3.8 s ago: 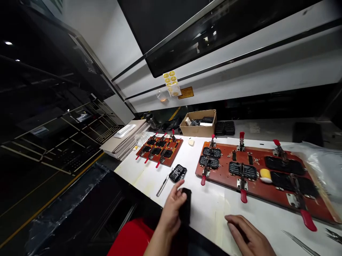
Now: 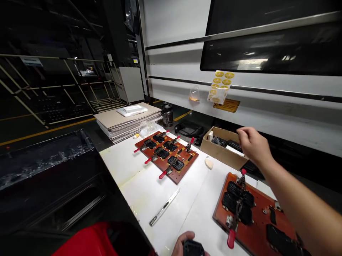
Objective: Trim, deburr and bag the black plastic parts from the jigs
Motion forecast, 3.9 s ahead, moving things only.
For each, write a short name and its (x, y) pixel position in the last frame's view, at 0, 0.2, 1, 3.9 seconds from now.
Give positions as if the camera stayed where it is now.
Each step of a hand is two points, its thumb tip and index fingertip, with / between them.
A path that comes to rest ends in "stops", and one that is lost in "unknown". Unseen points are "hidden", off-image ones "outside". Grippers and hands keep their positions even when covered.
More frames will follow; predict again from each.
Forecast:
black plastic cover: hidden (179, 252) outside hidden
right hand: (238, 132)/(237, 135) (223, 151)/(226, 144) outside unknown

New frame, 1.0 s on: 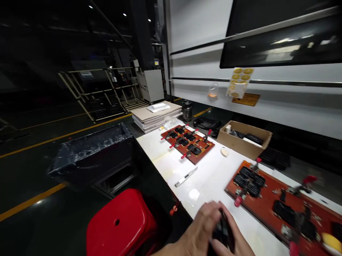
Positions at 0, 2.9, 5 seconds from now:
black plastic cover: (222, 229) outside hidden
left hand: (220, 246)/(221, 212) outside (305, 172)/(297, 169)
right hand: (212, 229)/(216, 200) outside unknown

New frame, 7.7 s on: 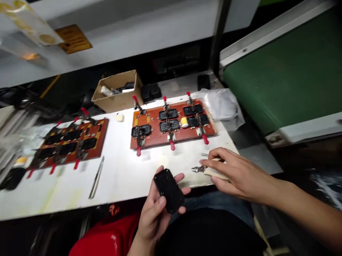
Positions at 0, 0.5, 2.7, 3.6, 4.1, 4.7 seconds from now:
black plastic cover: (169, 191) (148, 204) (149, 161) (176, 190) (182, 198) (179, 179)
cream-handled nippers: (207, 171) (157, 207) (222, 144) stops
slim metal craft knife: (206, 155) (206, 155) hidden (184, 201) (193, 166) (203, 182)
left hand: (165, 195)/(161, 170) (139, 214)/(142, 176) (155, 169)/(143, 147) (181, 201)/(176, 173) (189, 210)/(185, 181) (183, 194)/(168, 167)
right hand: (212, 177)/(200, 163) (161, 215)/(153, 208) unknown

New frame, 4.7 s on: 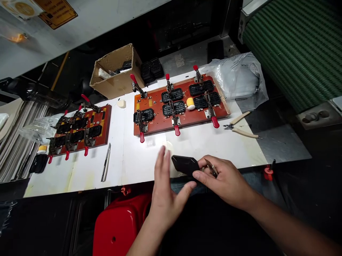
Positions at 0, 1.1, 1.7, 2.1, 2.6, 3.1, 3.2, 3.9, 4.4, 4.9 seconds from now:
black plastic cover: (185, 165) (182, 176) (191, 183) (179, 163) (181, 159) (182, 160) (182, 160) (182, 159) stops
slim metal craft knife: (212, 169) (192, 174) (210, 157) (218, 139) (227, 141) stops
yellow and white stamp: (190, 104) (190, 104) (190, 104) (190, 104) (187, 107) (189, 157) (187, 154) (188, 144) (187, 147) (196, 166)
left hand: (189, 180)/(172, 153) (184, 190)/(184, 161) (190, 196)/(195, 166) (186, 162)/(174, 148) (188, 171)/(179, 148) (193, 171)/(180, 149) stops
right hand: (193, 174)/(196, 173) (203, 175)/(189, 167) (199, 160)/(207, 171) (221, 143)/(218, 134) (187, 111)/(188, 103) (188, 159)/(184, 152) (186, 156)/(184, 151) (183, 149)/(191, 149) (184, 153)/(188, 152) (189, 163)/(190, 163)

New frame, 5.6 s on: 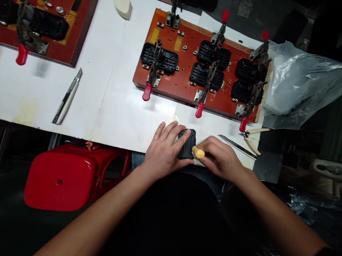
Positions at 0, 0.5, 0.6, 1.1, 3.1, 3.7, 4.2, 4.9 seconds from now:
black plastic cover: (186, 144) (187, 143) (189, 146) (186, 144) (123, 176) (133, 174) (153, 162) (189, 142)
yellow and white stamp: (199, 153) (198, 141) (199, 159) (198, 135) (229, 81) stops
red air blow gun: hidden hidden hidden hidden (192, 190) (190, 189) (248, 184) (247, 182)
left hand: (192, 160)/(191, 132) (192, 161)/(191, 132) (193, 161)/(192, 133) (193, 160)/(192, 132) (127, 181)/(119, 159) (134, 180)/(135, 159) unknown
right hand: (200, 154)/(197, 151) (198, 149)/(197, 147) (198, 151)/(196, 149) (198, 145)/(201, 143) (191, 192)/(197, 185) (190, 197)/(197, 189) (247, 189)/(247, 176) (281, 122)/(290, 106)

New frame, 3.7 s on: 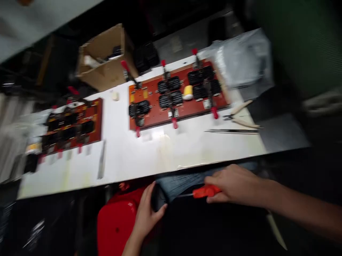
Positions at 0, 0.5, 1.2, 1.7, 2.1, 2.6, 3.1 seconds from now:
black plastic cover: (158, 198) (166, 180) (179, 150) (178, 153) (177, 151) (192, 149) (172, 150)
red air blow gun: (206, 191) (277, 162) (266, 160) stops
small clear plastic bag: hidden hidden (238, 78) (232, 72) (237, 73) (200, 148) (193, 148)
right hand: (208, 199)/(212, 189) (281, 168)/(271, 153) (240, 93)/(237, 78) (238, 74)/(236, 74) (233, 74)/(239, 86) (198, 162)/(201, 164) (203, 145)/(205, 146)

